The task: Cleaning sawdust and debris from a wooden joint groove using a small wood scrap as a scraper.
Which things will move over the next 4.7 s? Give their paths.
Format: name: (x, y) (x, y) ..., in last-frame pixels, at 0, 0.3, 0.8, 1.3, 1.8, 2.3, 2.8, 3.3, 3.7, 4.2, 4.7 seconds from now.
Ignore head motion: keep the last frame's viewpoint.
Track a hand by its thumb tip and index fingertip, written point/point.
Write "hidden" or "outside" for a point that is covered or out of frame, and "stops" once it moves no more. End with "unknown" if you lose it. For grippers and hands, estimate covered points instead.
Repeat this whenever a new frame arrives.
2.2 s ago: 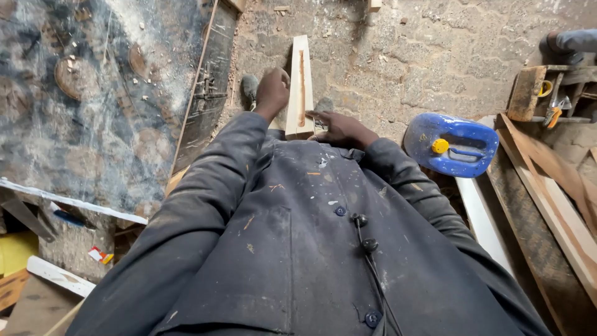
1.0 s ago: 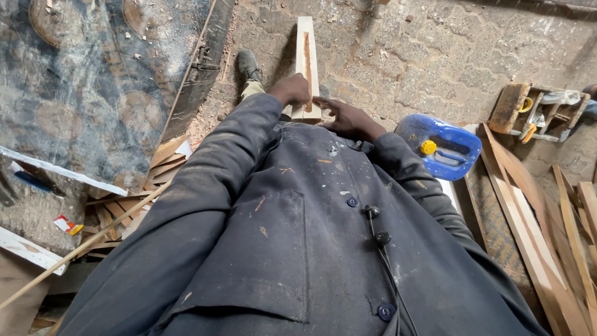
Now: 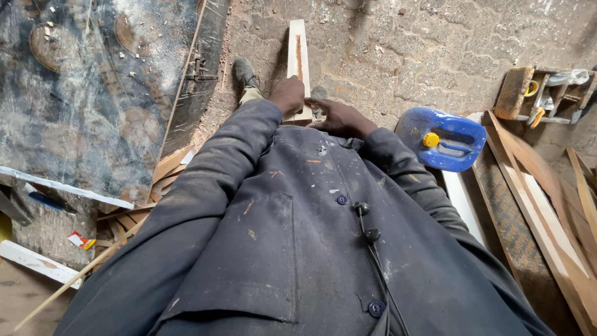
left hand: (297, 109)/(297, 103) (298, 104)/(299, 102) (297, 107)/(298, 103) (299, 107)/(297, 102) (301, 106)/(297, 95) (302, 105)/(298, 96) (284, 77)/(290, 76) (300, 110)/(298, 107) (301, 103)/(297, 99) (296, 100)/(293, 99) (300, 100)/(299, 101)

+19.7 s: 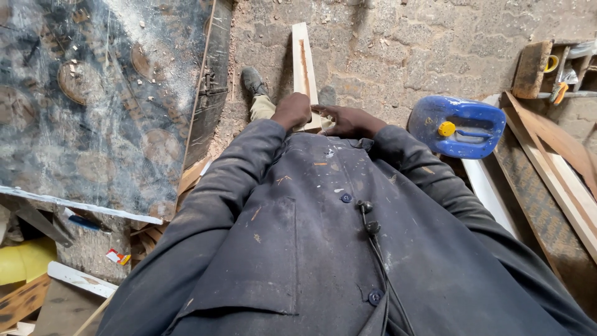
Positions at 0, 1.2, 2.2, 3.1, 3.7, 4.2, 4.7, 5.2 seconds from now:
left hand: (308, 111)/(305, 114) (305, 115)/(302, 120) (309, 115)/(308, 112) (306, 110)/(302, 109) (309, 107)/(308, 100) (314, 107)/(306, 108) stops

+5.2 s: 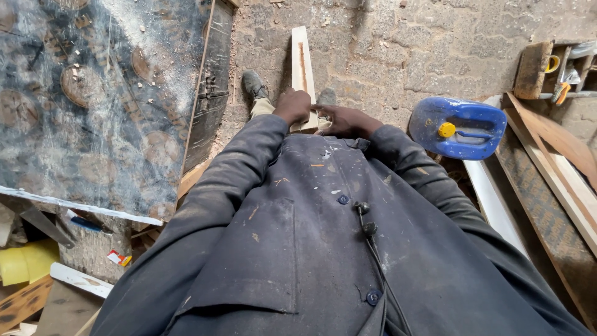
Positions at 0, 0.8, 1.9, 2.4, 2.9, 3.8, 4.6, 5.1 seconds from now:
small wood scrap scraper: hidden hidden hidden (266, 90) (301, 111) hidden hidden hidden
left hand: (305, 113)/(305, 111) (306, 110)/(303, 110) (306, 117)/(302, 116) (275, 87)/(278, 90) (299, 112)/(305, 111) (303, 117)/(302, 115) (303, 118)/(301, 122) (306, 124)/(305, 127)

